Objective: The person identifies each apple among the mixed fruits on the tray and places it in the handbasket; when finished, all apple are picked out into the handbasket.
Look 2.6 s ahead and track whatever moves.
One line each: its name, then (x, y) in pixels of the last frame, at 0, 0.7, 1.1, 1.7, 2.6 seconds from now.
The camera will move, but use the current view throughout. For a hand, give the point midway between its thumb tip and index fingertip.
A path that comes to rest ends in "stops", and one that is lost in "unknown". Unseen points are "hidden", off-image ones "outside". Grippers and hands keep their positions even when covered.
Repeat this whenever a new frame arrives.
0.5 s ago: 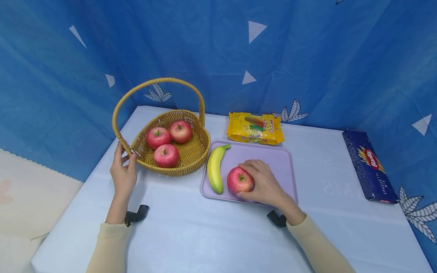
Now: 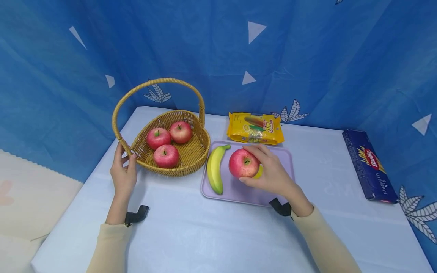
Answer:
red apple: (243, 164) (212, 136) (194, 134) (188, 142) (188, 148)
right hand: (240, 165) (208, 133) (190, 132) (184, 141) (185, 148)

